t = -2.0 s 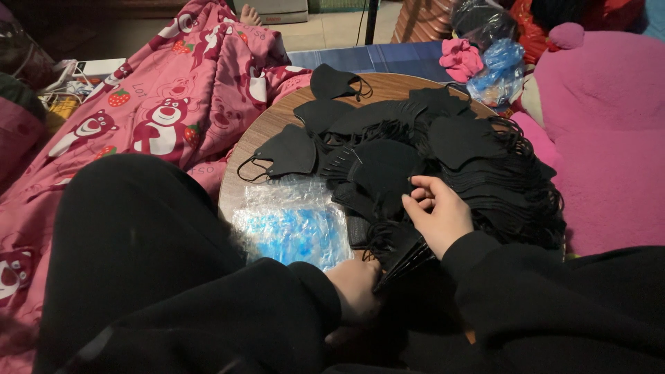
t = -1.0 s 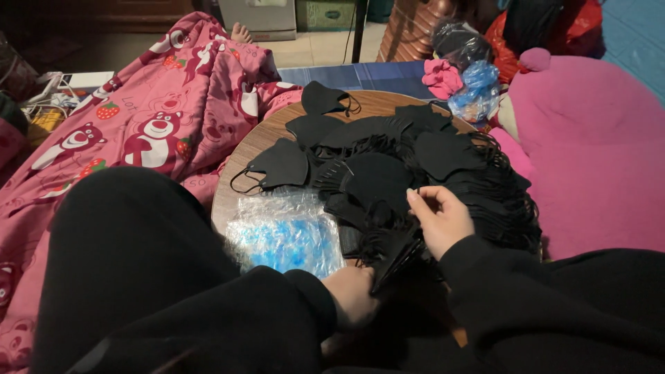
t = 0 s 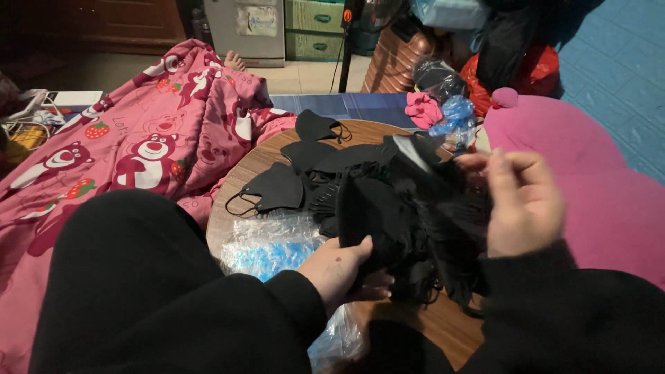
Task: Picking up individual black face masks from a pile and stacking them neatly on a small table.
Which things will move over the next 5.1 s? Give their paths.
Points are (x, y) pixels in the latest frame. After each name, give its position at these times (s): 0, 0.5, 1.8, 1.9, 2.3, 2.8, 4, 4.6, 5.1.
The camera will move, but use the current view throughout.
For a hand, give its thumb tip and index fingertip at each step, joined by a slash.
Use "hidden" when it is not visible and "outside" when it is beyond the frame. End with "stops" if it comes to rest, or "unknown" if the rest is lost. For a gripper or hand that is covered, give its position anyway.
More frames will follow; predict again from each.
stack of black face masks: (368, 223) (347, 210) (385, 214) (389, 215) (397, 219) (400, 235) (399, 238) (330, 195) (309, 188)
black face mask: (426, 182) (407, 233) (402, 211) (402, 213) hidden hidden hidden hidden hidden
left hand: (367, 238)/(382, 250) (368, 215)/(395, 226) (413, 238)/(421, 261) (418, 242)/(417, 269) (409, 245)/(406, 266) (404, 266)/(397, 255) (406, 256)/(401, 263) (330, 169)/(343, 203) (302, 166)/(320, 191)
right hand: (494, 165)/(495, 165) (460, 185)/(459, 194) (427, 206)/(417, 176) (427, 208)/(416, 181) (412, 213)/(414, 174) (399, 220)/(405, 177) (397, 226)/(399, 183) (405, 214)/(408, 204) (387, 218)/(397, 187)

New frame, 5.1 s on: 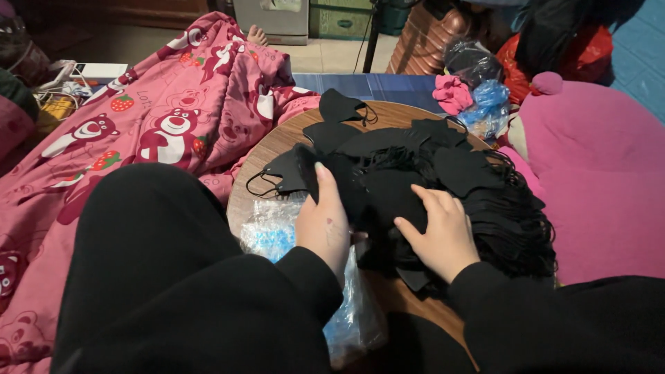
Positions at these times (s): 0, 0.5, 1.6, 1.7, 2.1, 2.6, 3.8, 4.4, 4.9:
stack of black face masks: (324, 185) (345, 204) (382, 213) (386, 211) (401, 224) (412, 238) (343, 187) (319, 188) (359, 211)
black face mask: (393, 195) (430, 168) (443, 215) (447, 226) (428, 245) hidden hidden hidden hidden
black face mask: hidden hidden hidden hidden hidden (389, 204) (395, 204) (420, 208) (410, 214)
left hand: (320, 161)/(335, 188) (334, 180)/(349, 205) (450, 204)/(432, 230) (441, 208)/(428, 234) (429, 226)/(443, 246) (416, 262)/(412, 276) (352, 176)/(359, 210) (320, 169)/(329, 196) (373, 212)/(382, 229)
right hand: (402, 219)/(415, 187) (460, 190)/(456, 180) (463, 212)/(483, 180) (457, 211)/(465, 185) (446, 223)/(435, 201) (423, 236)/(423, 177) (396, 244)/(405, 199) (458, 214)/(463, 206) (444, 246)/(427, 234)

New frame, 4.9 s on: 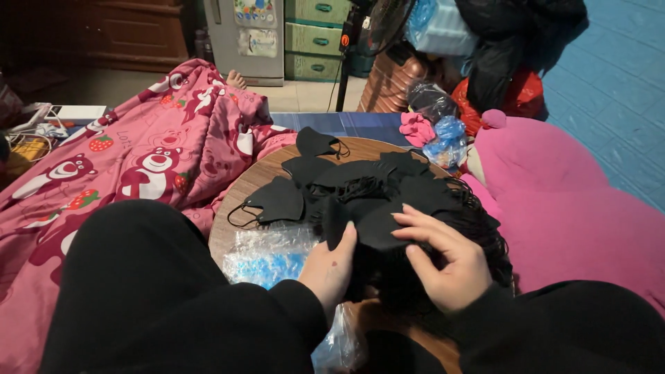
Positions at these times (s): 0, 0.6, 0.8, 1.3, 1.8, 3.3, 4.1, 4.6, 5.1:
stack of black face masks: (337, 226) (341, 220) (343, 221) (363, 229) (379, 240) (362, 236) (323, 216) (322, 216) (327, 215)
black face mask: (380, 225) (393, 226) (405, 227) (398, 237) hidden hidden hidden hidden hidden
left hand: (348, 226)/(360, 242) (357, 226)/(372, 235) (357, 227)/(369, 239) (377, 233)/(390, 249) (388, 251)/(396, 274) (369, 243)/(368, 268) (325, 211)/(337, 233) stops
right hand: (413, 252)/(397, 242) (409, 243)/(402, 230) (431, 231)/(449, 194) (417, 236)/(416, 213) (405, 246)/(399, 226) (385, 261)/(383, 235) (387, 267)/(387, 233) (403, 252)/(401, 240) (407, 259)/(392, 233)

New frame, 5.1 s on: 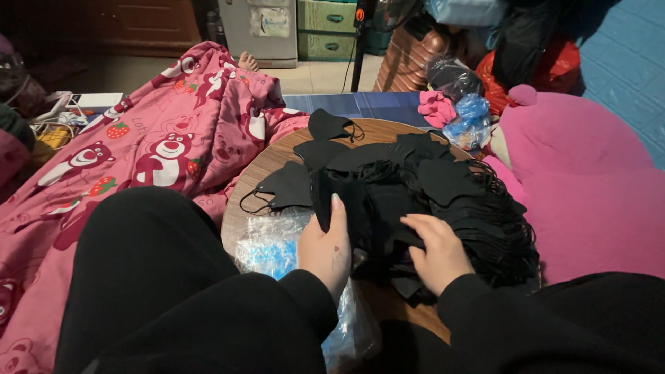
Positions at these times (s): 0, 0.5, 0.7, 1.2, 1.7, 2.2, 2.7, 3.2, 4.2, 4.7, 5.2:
stack of black face masks: (335, 202) (329, 202) (330, 202) (331, 203) (333, 204) (335, 205) (348, 216) (343, 214) (369, 222) (381, 231) (380, 234)
black face mask: (395, 216) (403, 242) (401, 246) (406, 243) (406, 242) (413, 244) (421, 235) (434, 231) (407, 234) (401, 236) hidden
left hand: (332, 195)/(344, 221) (327, 191)/(345, 219) (328, 193)/(344, 219) (334, 194)/(350, 220) (334, 197)/(350, 223) (339, 197)/(352, 222) (354, 210)/(359, 234) (344, 204)/(354, 229) (390, 216)/(385, 242) (387, 227)/(393, 243) (387, 232)/(397, 259)
right hand: (417, 247)/(402, 221) (445, 250)/(423, 248) (427, 252)/(411, 239) (396, 253)/(413, 212) (396, 253)/(406, 209) (421, 224)/(430, 208) (444, 197)/(442, 184) (482, 192)/(485, 179) (415, 208)/(422, 194) (401, 227)/(400, 200) (397, 235)/(390, 206)

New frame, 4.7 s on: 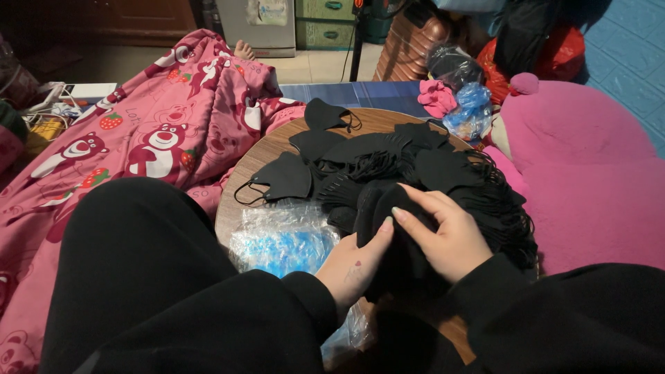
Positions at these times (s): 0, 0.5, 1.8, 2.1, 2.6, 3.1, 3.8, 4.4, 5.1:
stack of black face masks: (380, 223) (379, 226) (376, 231) (376, 231) (373, 234) (373, 238) (379, 238) (384, 238) (385, 236)
left hand: (387, 219)/(393, 235) (387, 224)/(397, 252) (385, 240)/(393, 265) (386, 242)/(392, 266) (385, 242)/(390, 272) (385, 243)/(387, 268) (385, 255)/(395, 259) (400, 257)/(399, 266) (391, 258)/(392, 265)
right hand: (401, 219)/(401, 191) (397, 227)/(390, 198) (391, 238)/(390, 217) (391, 239)/(389, 219) (388, 242)/(386, 226) (387, 242)/(385, 228) (389, 232)/(388, 225) (387, 229)/(382, 206) (379, 233)/(381, 204)

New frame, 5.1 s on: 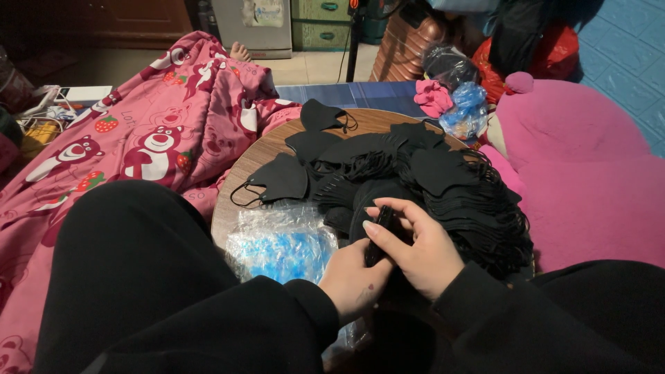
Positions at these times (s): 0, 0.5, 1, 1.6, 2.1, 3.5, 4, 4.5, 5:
stack of black face masks: (380, 237) (378, 238) (378, 242) (382, 247) (381, 249) (381, 250) stops
left hand: (386, 259)/(387, 266) (381, 264)/(385, 266) (381, 267)/(382, 272) (386, 269)/(384, 275) (386, 271)/(381, 280) (383, 268)/(390, 270) (384, 268)/(388, 269) (387, 264)/(387, 269) (390, 271)/(381, 280)
right hand: (374, 234)/(376, 205) (374, 235)/(375, 207) (376, 235)/(373, 211) (378, 235)/(373, 220) (378, 238)/(372, 222) (377, 238)/(371, 225) stops

